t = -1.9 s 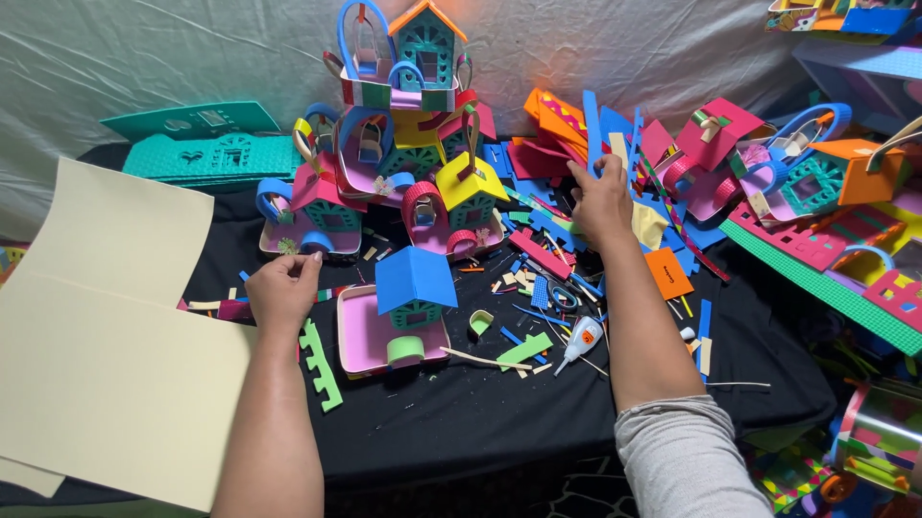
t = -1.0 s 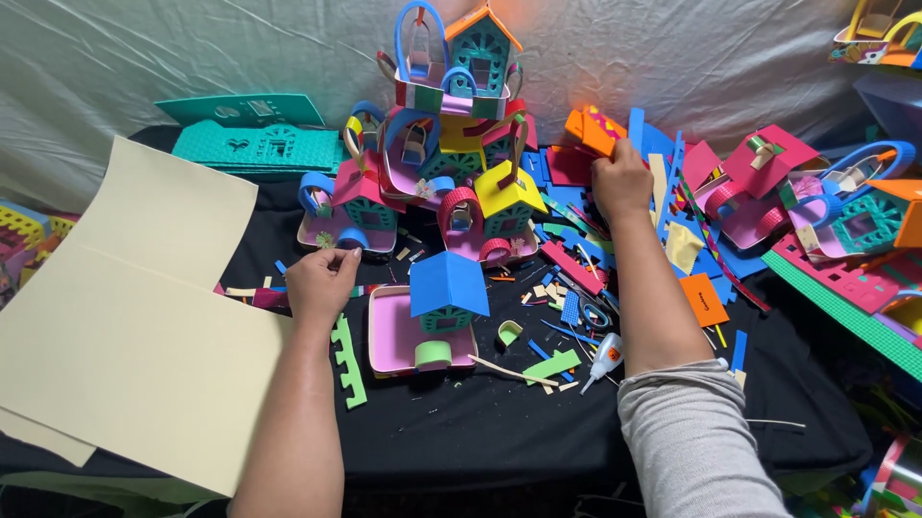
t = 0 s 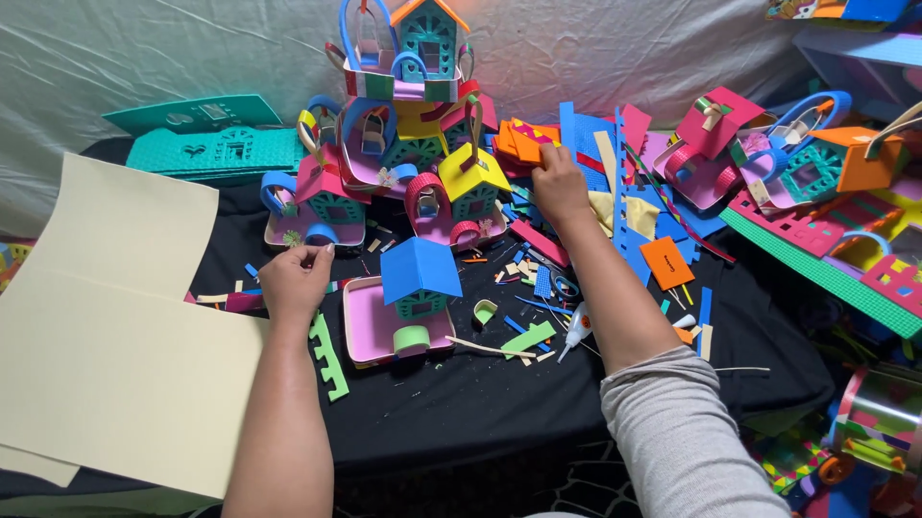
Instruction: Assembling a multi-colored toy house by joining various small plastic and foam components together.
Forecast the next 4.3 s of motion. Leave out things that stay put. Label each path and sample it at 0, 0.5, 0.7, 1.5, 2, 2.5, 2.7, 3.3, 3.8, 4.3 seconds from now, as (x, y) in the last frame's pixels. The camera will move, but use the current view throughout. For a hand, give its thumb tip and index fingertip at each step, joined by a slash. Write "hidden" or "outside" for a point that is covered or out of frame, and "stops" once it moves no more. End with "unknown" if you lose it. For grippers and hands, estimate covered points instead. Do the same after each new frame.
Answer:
small orange foam rectangle with lettering: (667, 263) (667, 263) (667, 263) (667, 263) (667, 263) (667, 263) (667, 263) (667, 263) (667, 263) (638, 238)
long patterned foam strip: hidden hidden hidden (652, 192) (652, 192) (689, 161) (699, 139) (676, 131) (630, 139) (601, 149)
small blue foam square: hidden hidden hidden hidden (688, 243) (688, 243) (688, 243) (642, 218) (600, 205) (600, 205)
pale yellow cloth scrap: (631, 216) (591, 214) (573, 212) (598, 216) (626, 240) stops
right hand: (538, 171)/(536, 174) (594, 201)/(635, 184) (555, 215)/(585, 180) (603, 215)/(605, 206) (644, 234)/(689, 216) (663, 221)/(683, 211) (689, 210)/(707, 207) (671, 203)/(673, 189) (628, 201)/(663, 162) (632, 246)/(637, 212)

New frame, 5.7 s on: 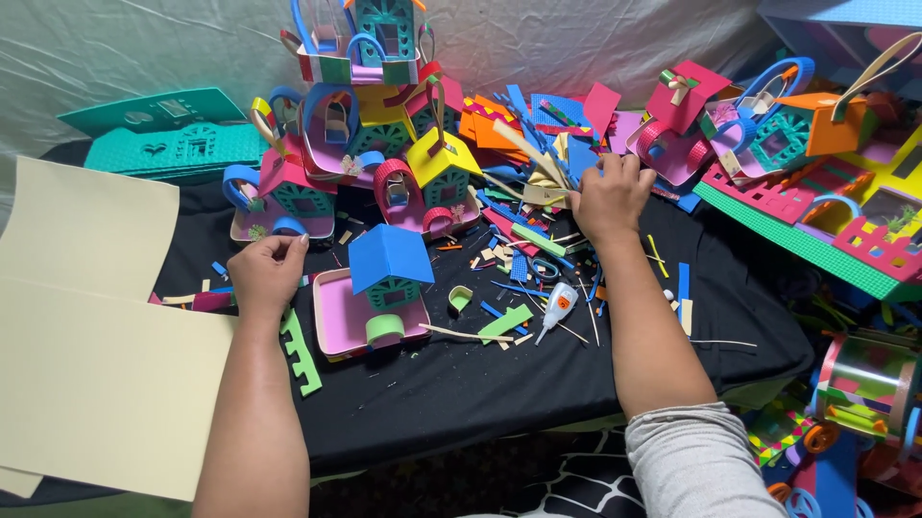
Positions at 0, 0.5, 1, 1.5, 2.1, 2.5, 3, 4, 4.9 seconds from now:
light green foam strip: (537, 240) (536, 224) (562, 191) hidden hidden hidden hidden hidden hidden
pink textured foam strip: (501, 224) (501, 224) (501, 224) (501, 224) (531, 189) (512, 208) stops
left hand: (304, 238)/(300, 243) (302, 236)/(299, 243) (303, 237)/(300, 244) (303, 236)/(299, 243) (301, 235)/(298, 243) (316, 241)/(312, 245) (312, 254)/(311, 254) (263, 233)/(264, 234) (264, 245)/(271, 233)
right hand: (577, 188)/(589, 193) (522, 240)/(531, 214) (559, 202)/(565, 188) (549, 215)/(551, 213) (560, 194)/(568, 195) (528, 222)/(536, 218) (535, 229)/(543, 226) stops

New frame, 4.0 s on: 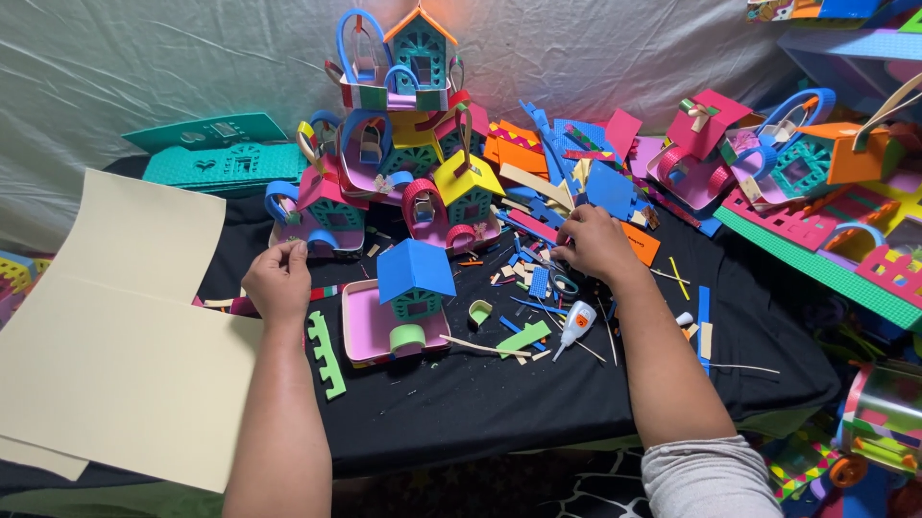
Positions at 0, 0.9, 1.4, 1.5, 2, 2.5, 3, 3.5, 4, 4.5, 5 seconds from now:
blue-roofed toy house on pink tray: (401, 304) (401, 304) (401, 304) (401, 304) (403, 305) (397, 298) (390, 295) (385, 287) (388, 289) (392, 290) (405, 310)
thin cream foam strip: (486, 348) (486, 348) (486, 348) (486, 348) (486, 348) (486, 348) (463, 359) (462, 354) (461, 359) (463, 370) (490, 360)
left hand: (298, 244)/(299, 245) (298, 255)/(304, 244) (317, 262)/(320, 255) (339, 279)/(336, 273) (357, 286)/(358, 282) (347, 286)/(350, 281) (349, 278)/(352, 274) (342, 278)/(348, 274) (345, 278)/(354, 277) (352, 286)/(361, 281) (358, 293)/(365, 285)
right hand: (554, 251)/(560, 245) (555, 253)/(561, 247) (558, 252)/(562, 247) (558, 251)/(563, 245) (503, 275)/(505, 270) (492, 284)/(493, 279) (451, 342)/(451, 338) (452, 333)/(456, 315) (470, 381)/(456, 373) (492, 370)/(480, 368) (601, 254)/(600, 258)

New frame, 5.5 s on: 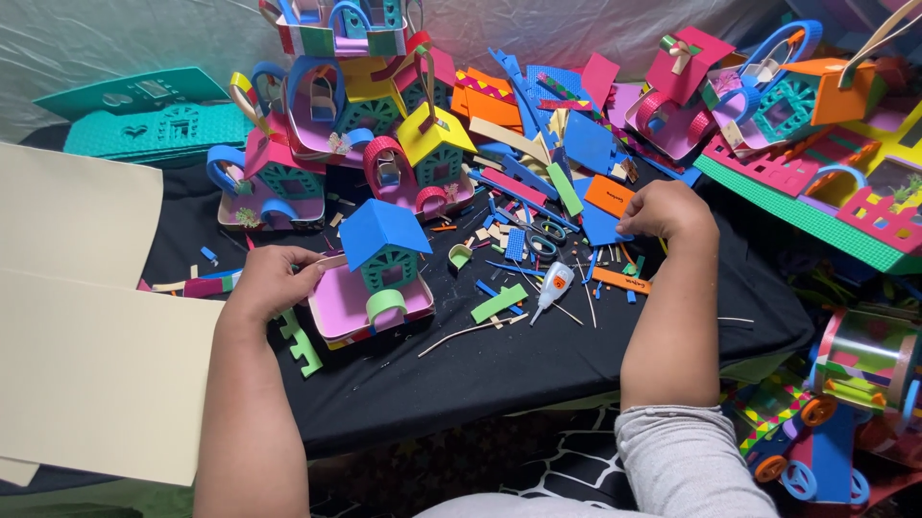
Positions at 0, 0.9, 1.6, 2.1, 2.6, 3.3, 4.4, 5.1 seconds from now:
small orange foam rectangle with lettering: (609, 196) (621, 182) (709, 251) stops
small blue foam square: (588, 142) (588, 142) (588, 142) (588, 142) (588, 142) (588, 142) (581, 142) (617, 120)
light green foam strip: (563, 189) (563, 189) (578, 182) (578, 177) (571, 172) (613, 215) stops
left hand: (318, 269)/(323, 263) (326, 261)/(332, 257) (331, 262)/(338, 257) (334, 263)/(338, 260) stops
right hand: (622, 228)/(623, 227) (622, 219)/(632, 185) (575, 195)/(584, 172) (581, 188)/(590, 173) (569, 179)/(571, 166) (574, 180)/(576, 183) (591, 168)/(608, 148) (593, 167)/(603, 159)

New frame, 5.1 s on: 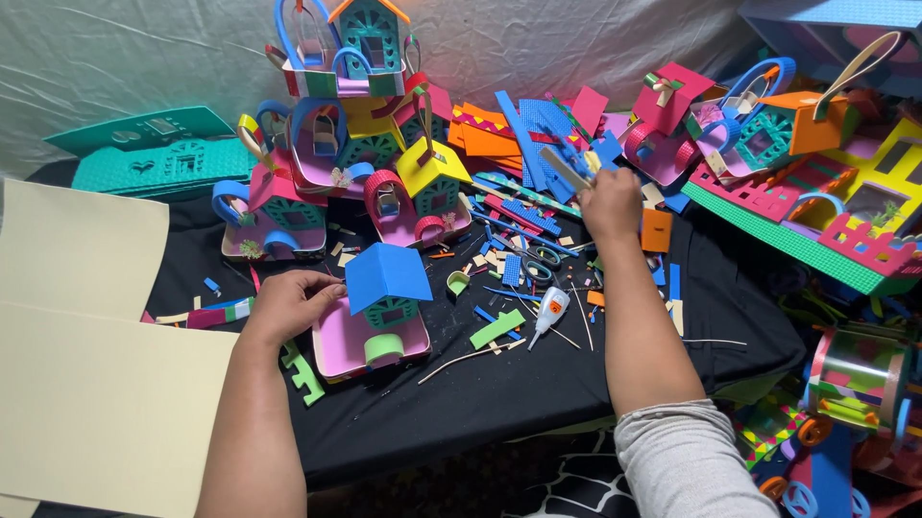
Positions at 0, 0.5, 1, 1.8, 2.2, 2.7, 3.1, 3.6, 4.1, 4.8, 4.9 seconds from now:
large blue foam sheet: (546, 121) (546, 121) (564, 120) (489, 134) (456, 155) (360, 284) (405, 320) (491, 217) (536, 166) (523, 144) (523, 144)
small blue foam square: (606, 150) (622, 183) hidden hidden hidden hidden hidden hidden hidden hidden hidden
left hand: (340, 288)/(340, 282) (342, 289)/(342, 284) (341, 290)/(342, 283) (321, 268)/(320, 263) (307, 250)/(310, 249) (297, 307)/(309, 291) (353, 305)/(356, 294) (319, 268)/(329, 260) (327, 265)/(323, 272) (313, 262)/(321, 256) (311, 265)/(322, 259)
right hand: (586, 193)/(595, 185) (512, 186)/(513, 179) (548, 162)/(557, 160) (536, 182)/(545, 165) (492, 222)/(500, 185) (434, 317)/(422, 290) (438, 313)/(435, 304) (519, 218)/(520, 213) (566, 172)/(571, 157) (528, 210)/(525, 207) (529, 214)/(528, 209)

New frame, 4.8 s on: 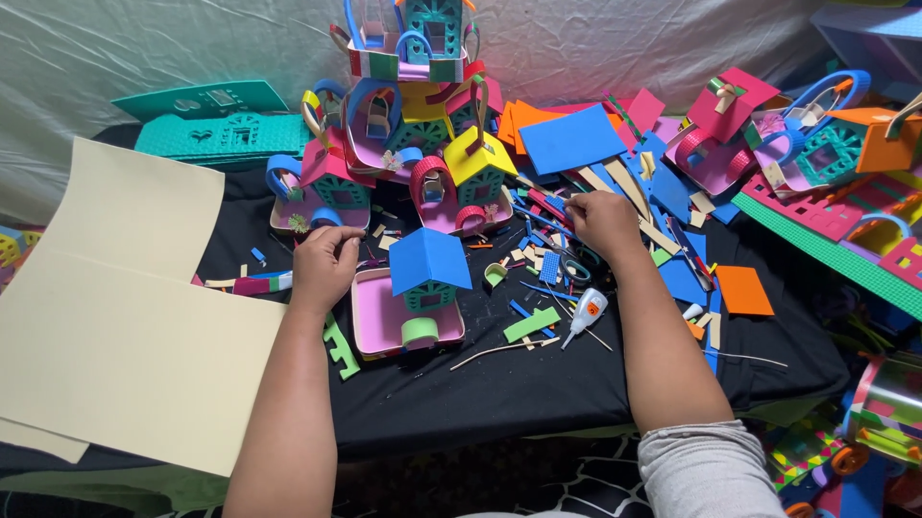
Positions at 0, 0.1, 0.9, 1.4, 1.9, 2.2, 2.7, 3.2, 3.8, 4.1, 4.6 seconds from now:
large blue foam sheet: (572, 140) (572, 140) (572, 140) (572, 140) (572, 140) (572, 140) (604, 135) (657, 106) (589, 291) stops
long orange foam sheet: (530, 118) (530, 118) (530, 118) (530, 118) (530, 118) (530, 118) (523, 102) (561, 49) (640, 40) hidden (500, 238)
pink textured foam strip: (549, 203) (549, 203) (566, 194) (569, 204) (569, 204) (569, 204) (569, 204) (569, 204) (569, 204) hidden hidden
left hand: (355, 239)/(364, 234) (353, 242)/(364, 237) (347, 246)/(366, 243) (358, 237)/(363, 233) (355, 244)/(367, 236) (354, 247)/(368, 239) (356, 246)/(367, 235) (364, 239)/(368, 236) (362, 231)/(364, 234) (372, 254)/(378, 215) (374, 236)/(368, 213)
right hand: (568, 207)/(565, 203) (569, 211)/(568, 206) (592, 201)/(583, 187) (564, 227)/(566, 217) (561, 233)/(562, 220) (545, 185)/(543, 182) (531, 137)/(534, 133) (584, 61)/(585, 60) (712, 116)/(730, 112) (610, 174)/(616, 175) (564, 194)/(565, 184)

